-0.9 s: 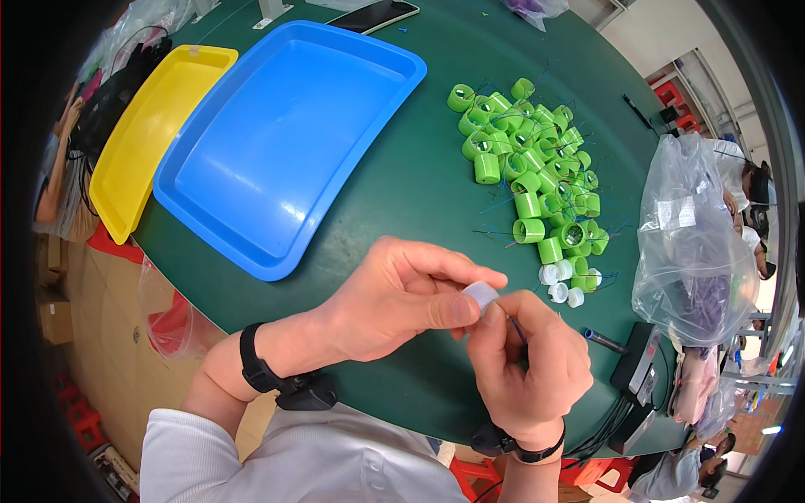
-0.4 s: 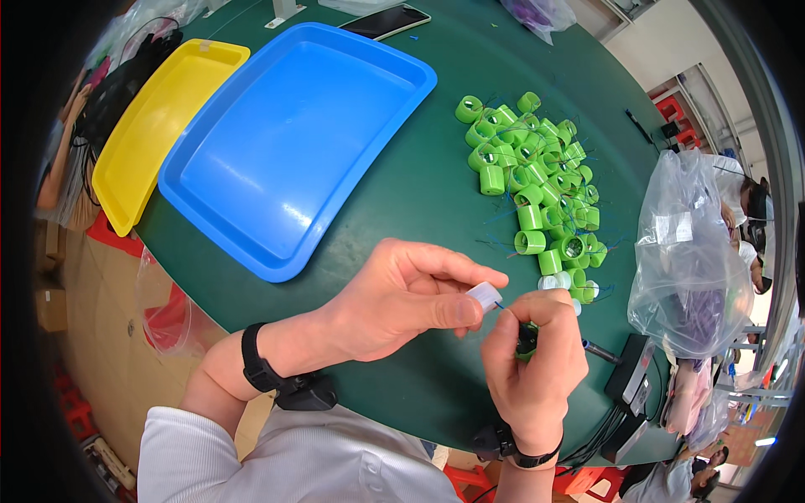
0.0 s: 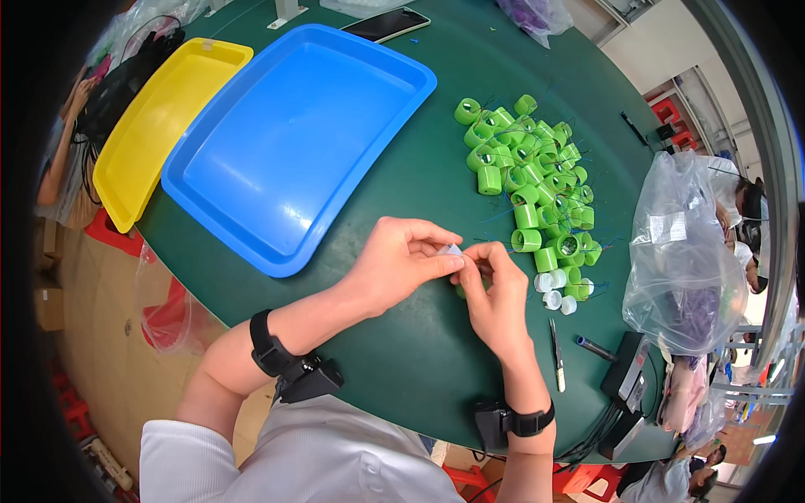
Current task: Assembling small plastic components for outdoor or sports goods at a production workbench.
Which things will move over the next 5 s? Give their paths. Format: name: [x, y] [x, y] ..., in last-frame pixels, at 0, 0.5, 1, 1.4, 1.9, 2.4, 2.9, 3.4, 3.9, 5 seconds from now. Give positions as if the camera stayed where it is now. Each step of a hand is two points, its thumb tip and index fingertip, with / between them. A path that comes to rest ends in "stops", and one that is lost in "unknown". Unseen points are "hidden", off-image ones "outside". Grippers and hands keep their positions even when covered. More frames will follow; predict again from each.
small white plastic cap: [450, 253] [447, 245] [453, 242] [464, 254] [465, 270] [472, 272] [475, 273] [474, 267] [472, 274] [476, 298]
green cylindrical housing with thin wires: [462, 289] [467, 286] [474, 293] [499, 303] [497, 307] [504, 303] [504, 296] [501, 298] [503, 303] [460, 298]
left hand: [456, 261]/[461, 241] [452, 254]/[453, 240] [449, 238]/[464, 231] [454, 256]/[472, 248] [454, 261]/[472, 265] [462, 274]/[476, 264] [467, 286]/[477, 261] [466, 273]/[481, 258] [473, 293]/[480, 263] [478, 316]/[475, 282]
right hand: [464, 265]/[469, 260] [480, 289]/[486, 273] [481, 274]/[478, 273] [482, 280]/[487, 283] [477, 287]/[489, 297] [488, 286]/[504, 280] [484, 285]/[500, 276] [482, 288]/[495, 276] [478, 288]/[496, 280] [490, 281]/[500, 278]

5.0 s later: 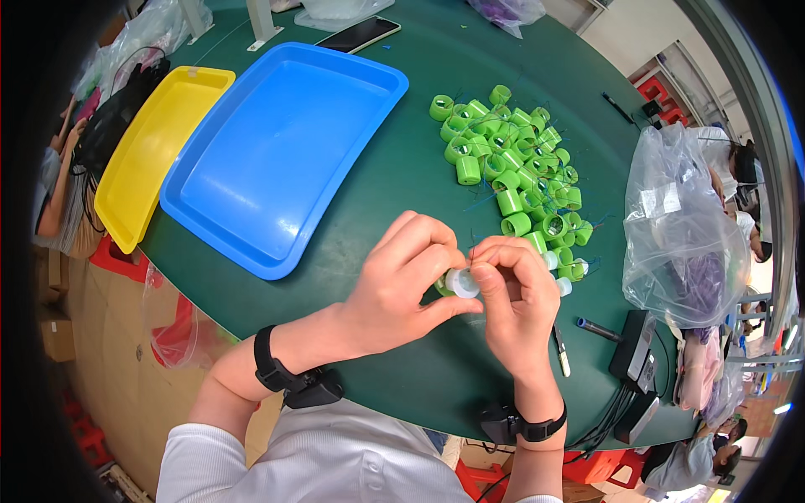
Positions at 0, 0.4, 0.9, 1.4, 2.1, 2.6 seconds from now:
small white plastic cap: [463, 283] [458, 283] [476, 282] [456, 289] [455, 311] [459, 325]
green cylindrical housing with thin wires: [447, 284] [443, 283] [450, 278] [445, 282] [444, 303] [450, 315]
left hand: [467, 302]/[458, 266] [462, 304]/[459, 268] [452, 266]/[463, 262] [434, 268]/[458, 260] [427, 289]/[459, 284] [429, 311]/[463, 297]
right hand: [475, 265]/[485, 262] [465, 275]/[472, 261] [486, 267]/[498, 263] [463, 284]/[476, 275] [474, 311]/[480, 304] [472, 318]/[483, 314]

